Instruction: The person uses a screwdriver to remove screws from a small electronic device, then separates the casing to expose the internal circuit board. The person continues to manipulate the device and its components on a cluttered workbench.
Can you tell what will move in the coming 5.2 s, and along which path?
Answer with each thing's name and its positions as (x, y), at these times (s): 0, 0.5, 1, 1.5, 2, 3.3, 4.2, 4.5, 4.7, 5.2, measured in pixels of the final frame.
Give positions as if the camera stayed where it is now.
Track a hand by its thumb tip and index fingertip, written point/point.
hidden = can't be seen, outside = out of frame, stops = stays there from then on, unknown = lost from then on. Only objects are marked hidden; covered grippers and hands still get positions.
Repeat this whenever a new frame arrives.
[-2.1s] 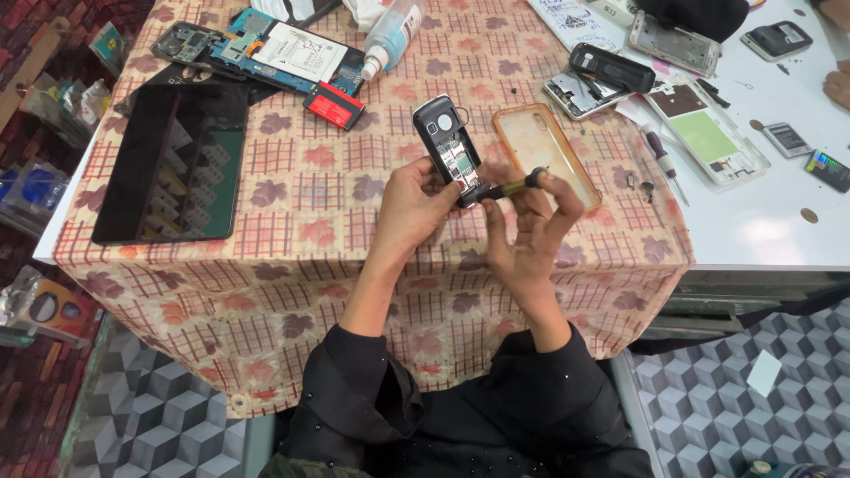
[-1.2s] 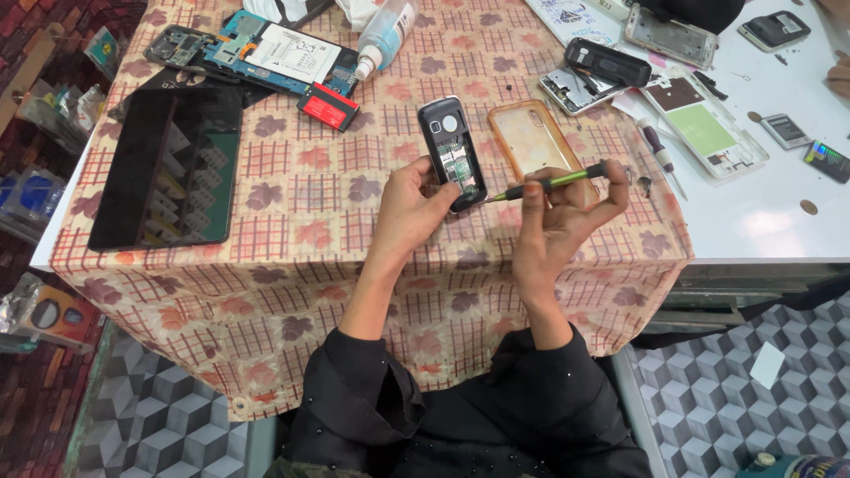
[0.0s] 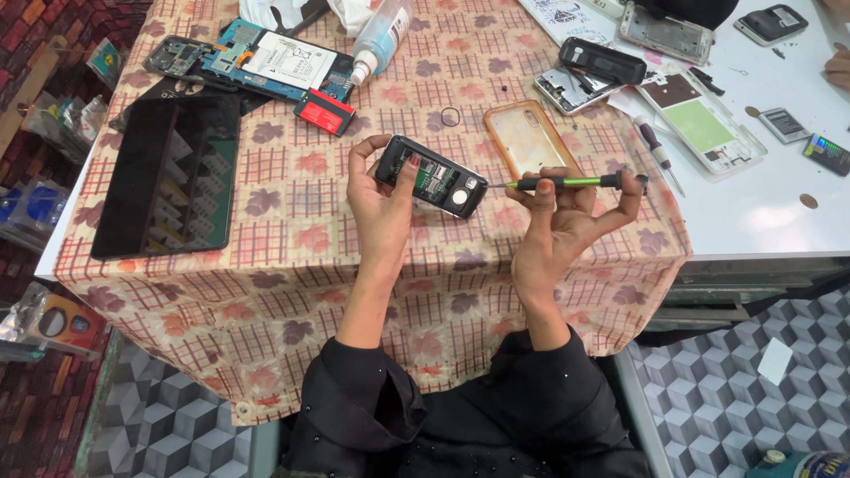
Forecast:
green and black screwdriver: (564, 182) (520, 173) (523, 171) (511, 164) (529, 169) (597, 127) (594, 136) (595, 141) (569, 168) (534, 192)
left hand: (415, 157)/(390, 139) (429, 176)/(365, 120) (429, 178)/(441, 155) (447, 190)/(444, 163) (446, 187)/(456, 166) (456, 198)/(454, 161) stops
right hand: (543, 181)/(624, 171) (506, 180)/(566, 144) (510, 181)/(569, 153) (497, 178)/(548, 140) (513, 180)/(573, 156) (585, 141)/(648, 107) (581, 141)/(639, 110) (579, 148)/(648, 123) (553, 176)/(625, 151) (516, 202)/(583, 175)

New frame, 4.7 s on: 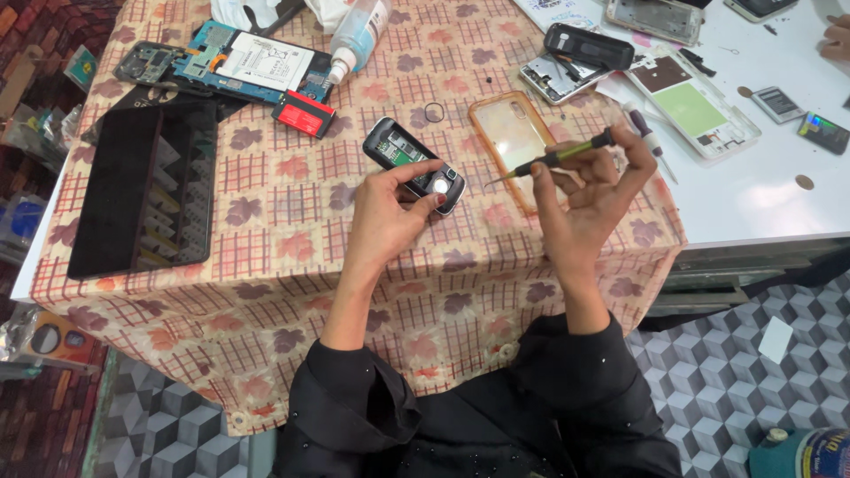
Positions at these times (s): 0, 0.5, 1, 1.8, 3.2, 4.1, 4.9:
green and black screwdriver: (555, 158) (520, 186) (521, 187) (472, 207) (455, 209) (463, 187) (455, 190)
left hand: (440, 199)/(439, 163) (435, 195)/(436, 162) (436, 195)/(438, 162) (435, 195)/(435, 164) (430, 190)/(431, 157) (429, 186)/(427, 157) (424, 186)/(423, 156)
right hand: (539, 168)/(612, 138) (502, 197)/(569, 166) (506, 198)/(567, 169) (464, 227)/(468, 213) (457, 225)/(459, 206) (448, 193)/(449, 189) (447, 202)/(446, 190)

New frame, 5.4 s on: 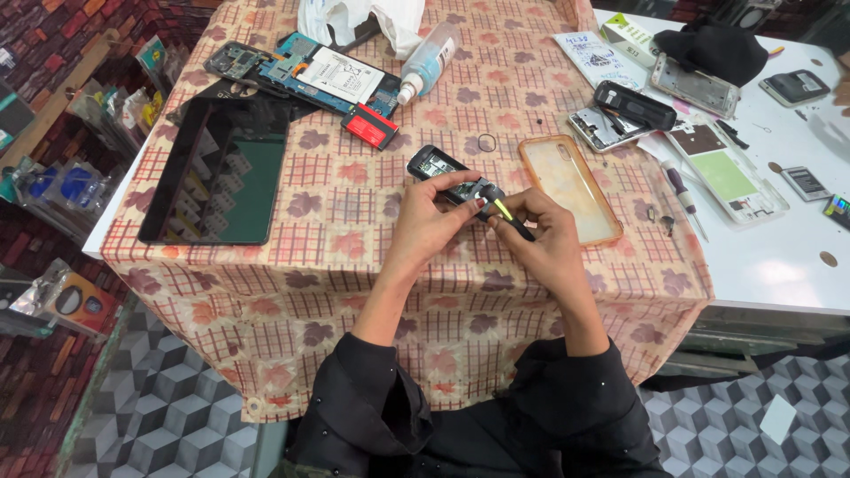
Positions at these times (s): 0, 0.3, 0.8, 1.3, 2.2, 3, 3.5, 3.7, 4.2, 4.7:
small black phone with open back: (454, 182) (458, 181) (462, 181) (460, 181) (459, 180) (465, 178) (475, 188) stops
green and black screwdriver: (507, 214) (536, 184) (543, 199) (529, 201) (519, 208) (536, 204) (637, 165) (594, 195) (565, 210) (539, 217)
left hand: (479, 203)/(479, 176) (479, 212)/(483, 183) (481, 213)/(487, 182) (480, 215)/(487, 184) (482, 213)/(487, 184) (484, 216)/(488, 177) (475, 220)/(463, 128) (478, 218)/(423, 130) (483, 225)/(427, 133) (482, 222)/(438, 143)
right hand: (496, 222)/(498, 213) (530, 203)/(556, 153) (513, 205)/(572, 171) (503, 212)/(558, 178) (500, 219)/(549, 197) (503, 211)/(571, 186) (630, 178)/(658, 146) (582, 208)/(587, 201) (565, 222)/(571, 213) (538, 231)/(541, 220)

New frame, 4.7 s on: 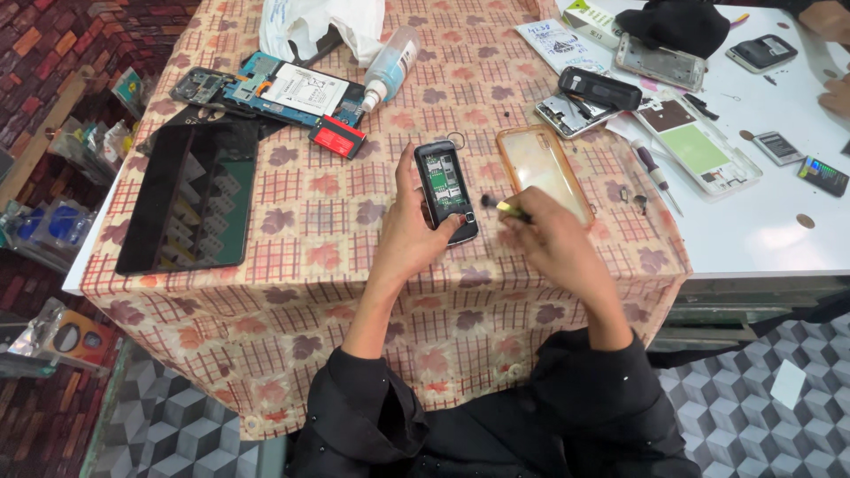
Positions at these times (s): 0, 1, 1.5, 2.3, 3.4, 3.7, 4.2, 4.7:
green and black screwdriver: (510, 210) (485, 222) (489, 228) (523, 192) (508, 194) (509, 195) (506, 191) (503, 198)
right hand: (510, 224)/(512, 213) (483, 233)/(491, 222) (484, 234)/(490, 223) (507, 204)/(559, 163) (500, 212)/(541, 167) (496, 210)/(543, 166) (492, 209)/(531, 157) (489, 214)/(533, 178)

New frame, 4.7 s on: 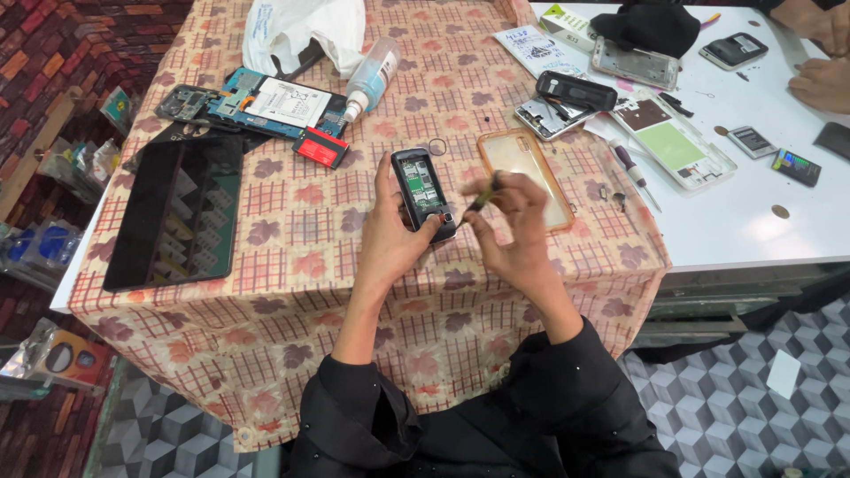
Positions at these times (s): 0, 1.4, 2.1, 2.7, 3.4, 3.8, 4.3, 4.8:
small black phone with open back: (422, 194) (443, 195) (434, 203) (433, 206) (434, 214) (433, 215) stops
green and black screwdriver: (479, 199) (512, 186) (509, 191) (510, 192) (513, 190) (499, 190) (501, 194) (504, 195)
left hand: (435, 220)/(381, 153) (428, 209)/(417, 183) (402, 193)/(392, 167) (402, 197)/(402, 176) (451, 236)/(440, 228) stops
right hand: (468, 216)/(505, 180) (502, 190)/(554, 149) (499, 189)/(546, 148) (500, 189)/(543, 150) (494, 196)/(545, 161) (488, 199)/(527, 162) (492, 208)/(527, 169) (493, 204)/(528, 165)

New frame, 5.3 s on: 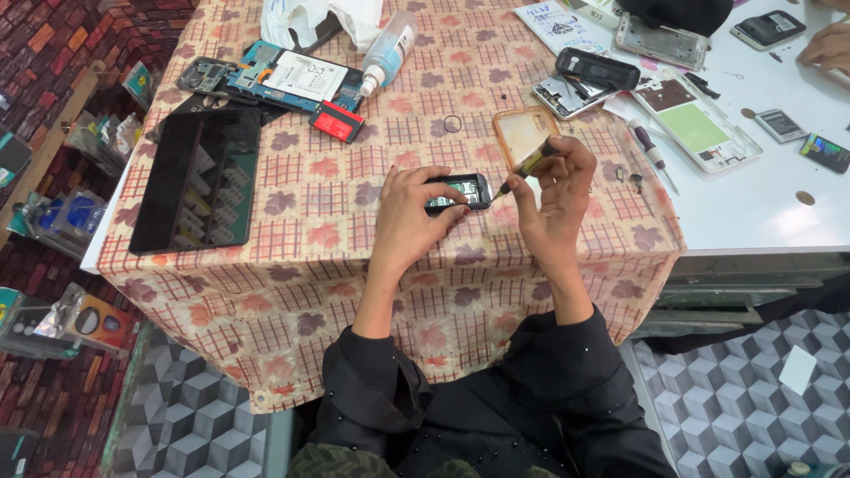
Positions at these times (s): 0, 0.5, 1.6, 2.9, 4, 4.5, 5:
green and black screwdriver: (523, 169) (526, 163) (531, 165) (528, 174) (528, 168) (530, 170) (544, 156)
right hand: (511, 178)/(555, 138) (521, 176)/(560, 132) (524, 176)/(570, 134) (523, 182)/(562, 143) (522, 181)/(558, 139) (522, 181)/(560, 140) (534, 173)/(542, 149)

